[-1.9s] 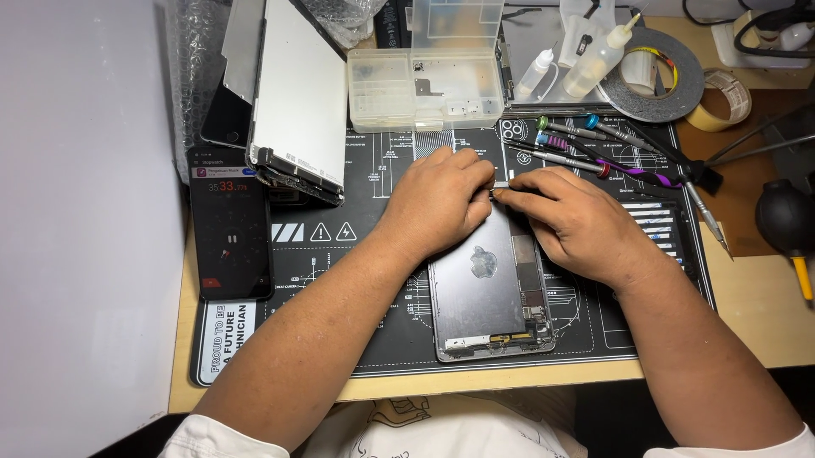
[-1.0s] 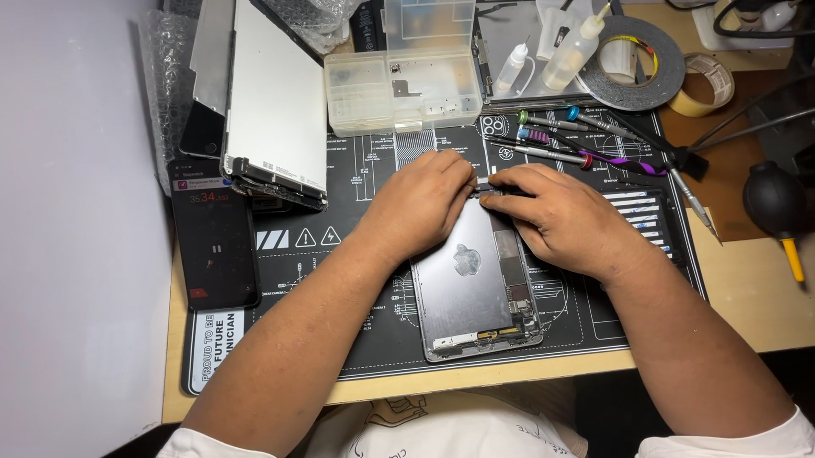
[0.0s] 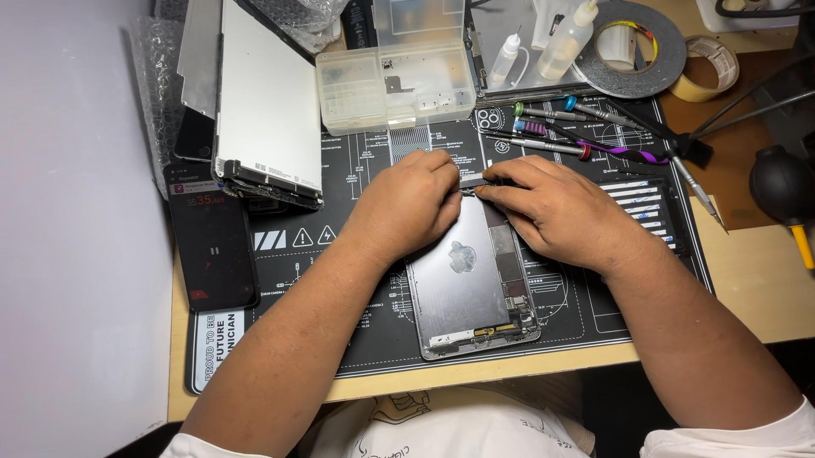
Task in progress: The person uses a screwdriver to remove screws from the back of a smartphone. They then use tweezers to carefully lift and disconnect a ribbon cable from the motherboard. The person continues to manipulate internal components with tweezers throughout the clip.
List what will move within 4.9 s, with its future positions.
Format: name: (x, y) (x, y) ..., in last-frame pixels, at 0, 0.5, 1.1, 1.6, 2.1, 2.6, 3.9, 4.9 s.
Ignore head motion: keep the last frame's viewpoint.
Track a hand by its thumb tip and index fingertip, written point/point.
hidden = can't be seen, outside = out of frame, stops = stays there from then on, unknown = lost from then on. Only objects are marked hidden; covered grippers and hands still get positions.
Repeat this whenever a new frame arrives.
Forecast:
left hand: (458, 193)/(450, 190) (457, 192)/(450, 190) (450, 212)/(449, 205) (458, 207)/(452, 198) (452, 191)/(445, 197) stops

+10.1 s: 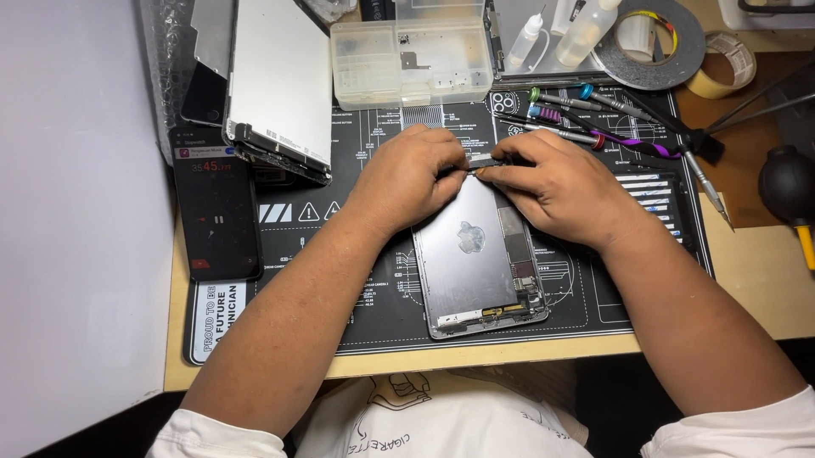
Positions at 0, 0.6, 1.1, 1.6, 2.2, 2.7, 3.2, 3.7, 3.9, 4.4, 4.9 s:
right hand: (507, 184)/(490, 178) (507, 180)/(488, 177) (514, 179)/(489, 176) (512, 178)/(488, 175) (506, 181)/(480, 174) (501, 183)/(482, 171) (525, 186)/(496, 182) (509, 191)/(493, 177) (504, 189)/(493, 174) (505, 186)/(492, 174) (504, 197)/(491, 184)

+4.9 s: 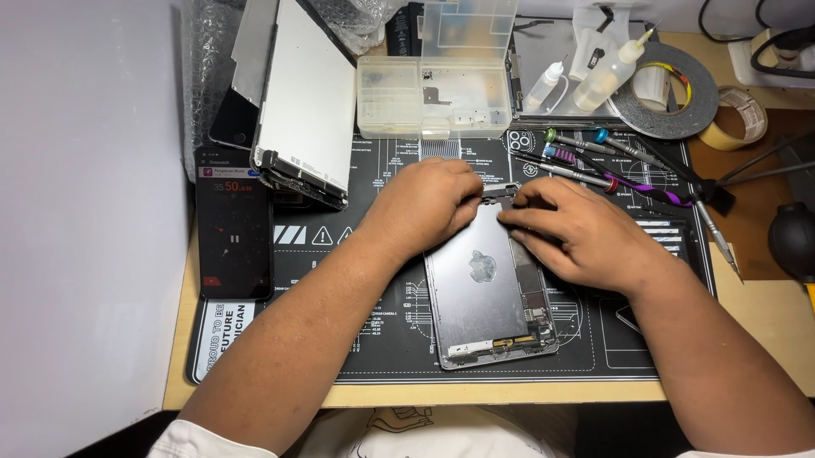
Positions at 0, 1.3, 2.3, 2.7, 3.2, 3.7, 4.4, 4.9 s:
black tweezers: hidden hidden (542, 157) (542, 157) (542, 157) (542, 157) (534, 182) (529, 199)
silver screwdriver with red cap: (576, 174) (576, 174) (576, 174) (569, 174) (566, 166) (562, 184) stops
right hand: (515, 233)/(503, 219) (518, 218)/(497, 204) (532, 223)/(504, 210) (574, 186)/(572, 165) (575, 173)/(583, 168) (567, 176)/(564, 162) (604, 172)/(569, 134) (550, 209)/(535, 188)

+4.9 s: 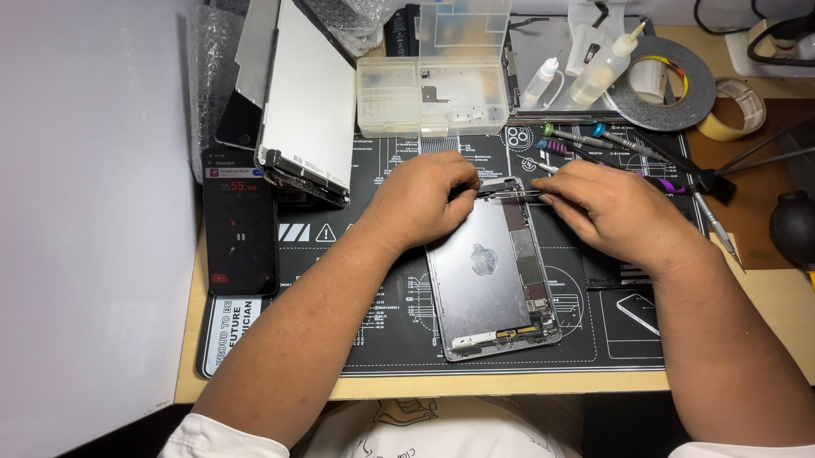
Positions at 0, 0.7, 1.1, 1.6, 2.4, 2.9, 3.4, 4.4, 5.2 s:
black tweezers: (525, 193) (512, 195) (513, 192) (511, 191) (509, 191) (509, 187) (508, 186) (512, 185) (615, 154)
left hand: (468, 194)/(469, 195) (467, 194)/(471, 185) (472, 203)/(484, 196) (468, 200)/(468, 203) (465, 184)/(465, 192) (471, 179)/(468, 188) (474, 181)/(466, 187) (479, 207)/(480, 199) (477, 200)/(469, 201)
right hand: (546, 202)/(530, 182) (538, 201)/(524, 180) (539, 194)/(531, 186) (543, 196)/(534, 187) (540, 196)/(533, 186) (537, 191)/(530, 183) (540, 192)/(533, 183) (540, 188)/(534, 184) (615, 159)/(611, 125)

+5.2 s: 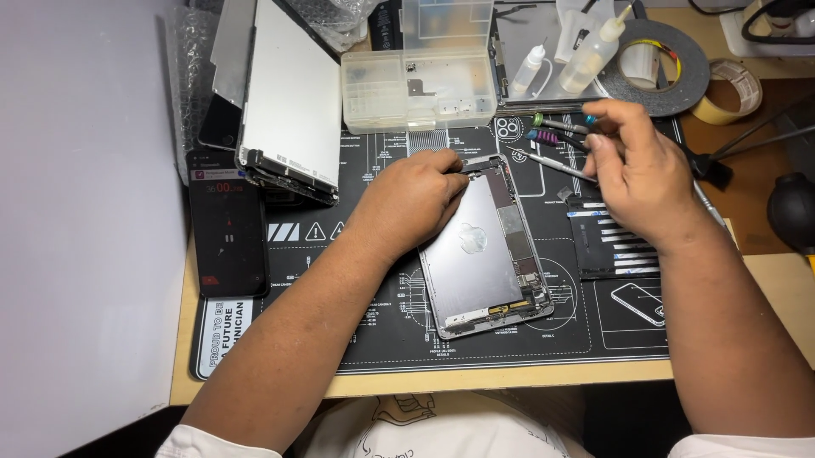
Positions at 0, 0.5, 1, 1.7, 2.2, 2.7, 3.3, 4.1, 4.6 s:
black tweezers: (599, 137) (539, 146) (534, 170) stops
right hand: (599, 143)/(594, 108) (520, 157)/(513, 149) (500, 174)/(504, 168) (496, 172)/(496, 169) stops

